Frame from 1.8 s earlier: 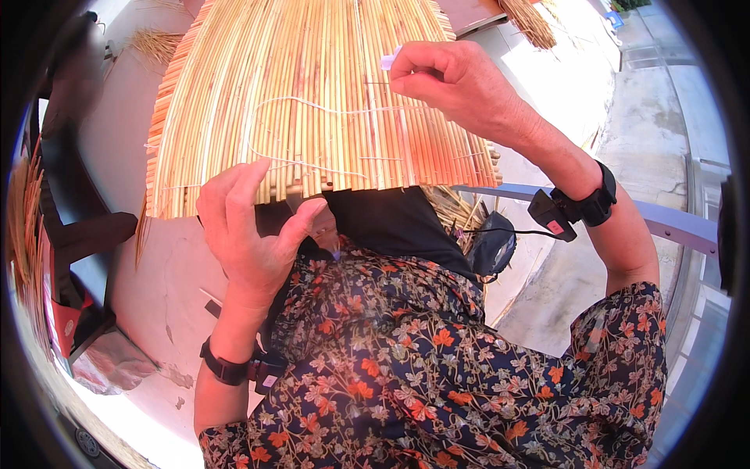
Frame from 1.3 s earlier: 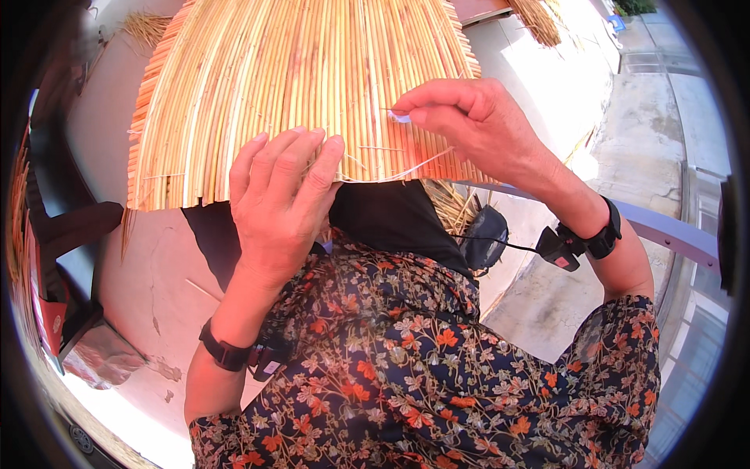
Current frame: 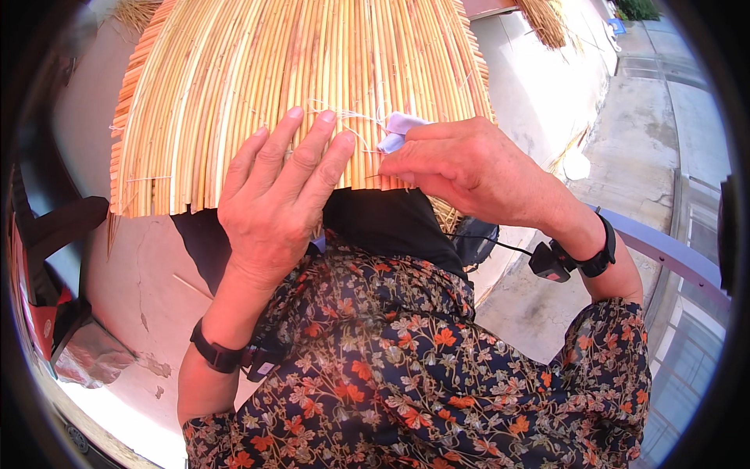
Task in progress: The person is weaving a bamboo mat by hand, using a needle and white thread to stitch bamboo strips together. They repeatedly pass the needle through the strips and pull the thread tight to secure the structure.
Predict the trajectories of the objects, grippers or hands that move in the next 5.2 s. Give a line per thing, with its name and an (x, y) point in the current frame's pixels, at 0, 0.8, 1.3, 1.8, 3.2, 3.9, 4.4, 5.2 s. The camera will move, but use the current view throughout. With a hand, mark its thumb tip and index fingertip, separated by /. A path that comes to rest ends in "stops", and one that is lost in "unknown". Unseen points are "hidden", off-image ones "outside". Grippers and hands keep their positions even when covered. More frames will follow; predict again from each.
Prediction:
bamboo strip mat: (299, 76) (299, 75) (299, 75) (265, 40) (397, 162) (471, 66) hidden outside
sewing needle: (376, 175) (376, 174) (368, 174) (347, 158) hidden hidden hidden hidden
white thread: (349, 116) (347, 117) (348, 119) (318, 113) (678, 185) (668, 70) hidden hidden
right hand: (411, 182)/(400, 174) (409, 185)/(412, 178) (404, 179)/(411, 172) (387, 143)/(389, 137) (600, 37)/(548, 13) outside unknown

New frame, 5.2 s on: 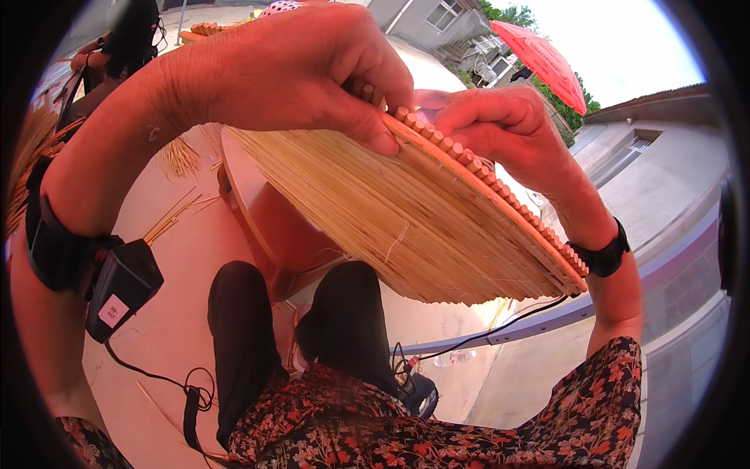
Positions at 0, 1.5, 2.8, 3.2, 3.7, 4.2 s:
bamboo strip mat: (393, 211) (405, 190) (331, 148) (343, 125) (389, 131) (392, 132)
white thread: hidden hidden (391, 187) (401, 189) (426, 195) (409, 210)
left hand: (374, 149)/(391, 120) (410, 124)/(418, 113) (349, 219)/(368, 191) (363, 226)/(393, 192) (390, 226)/(419, 195) (387, 224)/(420, 199)
right hand: (447, 142)/(432, 135) (461, 153)/(458, 114) (436, 187)/(423, 175) (449, 239)/(453, 218) (415, 245)/(408, 246) (408, 260)/(403, 252)

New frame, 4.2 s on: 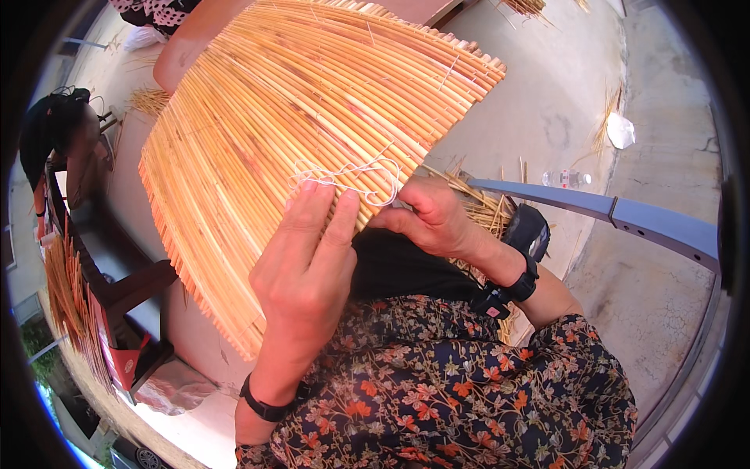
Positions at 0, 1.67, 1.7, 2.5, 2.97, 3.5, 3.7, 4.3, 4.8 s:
bamboo strip mat: (291, 117) (285, 123) (285, 123) (283, 129) (274, 132) (276, 130) (293, 130) (247, 46) outside
sewing needle: hidden (423, 207) (422, 205) (419, 167) (426, 177) (426, 170) (425, 167) (424, 151) (83, 91)
white thread: (357, 176) (333, 173) (334, 173) (332, 191) (377, 197) (427, 214) (416, 213) (329, 189) (98, 229)
left hand: (329, 230)/(348, 195) (321, 228)/(340, 191) (320, 228)/(340, 190) (325, 237)/(328, 203) (323, 223)/(296, 185) (343, 250)/(322, 192) (343, 239)/(351, 188) (225, 182)/(229, 104) (89, 217)/(79, 107)
right hand: (377, 217)/(372, 207) (448, 136)/(437, 139) (450, 135)/(439, 138) (435, 169)/(432, 172) (438, 179)/(436, 182) (462, 198)/(462, 199) (460, 199)/(461, 201) (433, 159)/(428, 159) (143, 84)/(116, 92)

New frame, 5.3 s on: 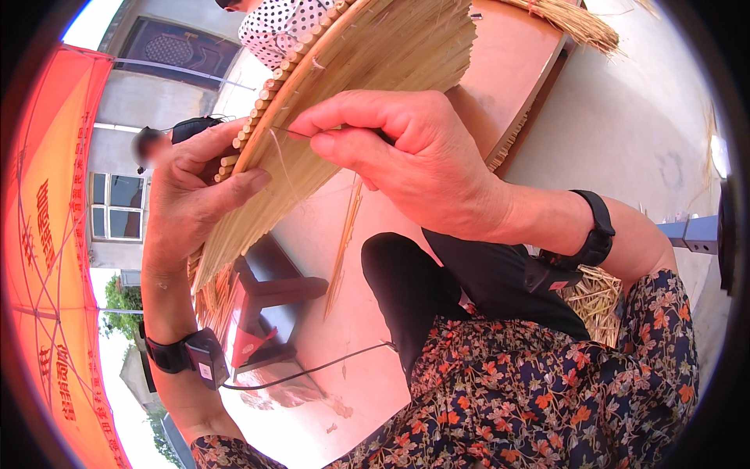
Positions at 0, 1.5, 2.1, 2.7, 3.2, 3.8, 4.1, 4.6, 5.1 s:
bamboo strip mat: (340, 82) (341, 89) (357, 87) (424, 198) (426, 213) (417, 222) stops
sewing needle: (298, 134) (281, 141) (294, 157) hidden hidden hidden hidden hidden hidden
white thread: (285, 170) (291, 168) (320, 198) hidden hidden hidden hidden hidden hidden
left hand: (263, 179)/(261, 123) (261, 187)/(265, 131) (267, 200)/(276, 147) (402, 304)/(412, 274) (409, 322)/(410, 276) (412, 323)/(407, 276) (415, 322)/(416, 278) stops
right hand: (325, 144)/(308, 140) (319, 155)/(292, 144) (322, 164)/(305, 165) (459, 291)/(447, 288) (470, 300)/(463, 311) (473, 305)/(466, 310) (474, 305)/(467, 310) (469, 303)/(469, 309) (469, 297)/(459, 290)

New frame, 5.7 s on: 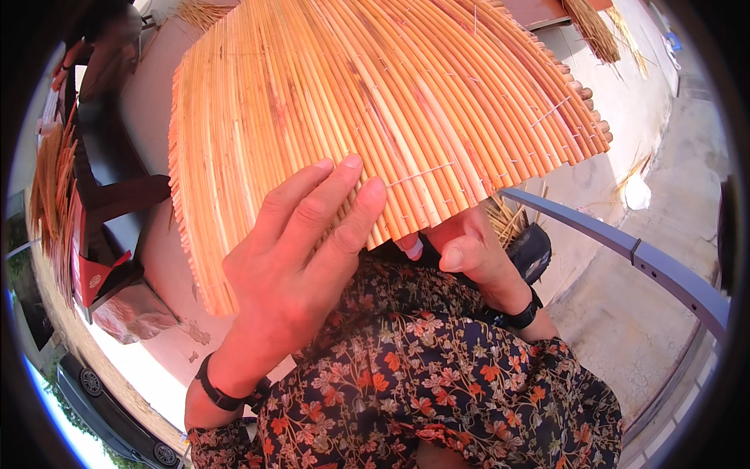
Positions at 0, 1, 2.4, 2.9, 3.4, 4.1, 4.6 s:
bamboo strip mat: (346, 103) (328, 96) (289, 81) (272, 83) (261, 100) (284, 93) (299, 100)
sewing needle: hidden hidden (393, 190) (402, 185) outside (400, 103) (393, 164)
white thread: hidden hidden hidden hidden (390, 147) (478, 71) (373, 117)
left hand: (340, 238)/(369, 188) (362, 218)/(389, 171) (387, 212)/(381, 202) (394, 191)/(392, 180) (393, 183)/(387, 154) (399, 172)/(394, 167) (341, 222)/(353, 166)
right hand: (431, 239)/(391, 217) (441, 182)/(393, 151) (406, 205)/(397, 175) (411, 192)/(398, 161) (447, 8)/(440, 27) outside (412, 159)/(433, 152)

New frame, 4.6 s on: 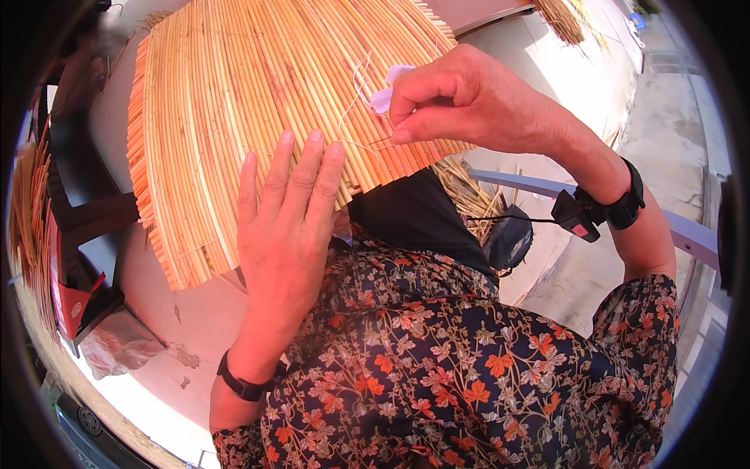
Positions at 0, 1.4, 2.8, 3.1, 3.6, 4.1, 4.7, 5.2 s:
bamboo strip mat: (275, 88) hidden (266, 71) (321, 51) (332, 62) (307, 1) outside outside
sewing needle: (380, 141) (385, 170) (268, 83) outside outside hidden hidden hidden
white thread: (356, 94) (349, 94) (212, 45) hidden hidden hidden hidden hidden
right hand: (400, 132)/(420, 126) (405, 170)/(411, 169) (330, 100)/(291, 78) outside outside unknown

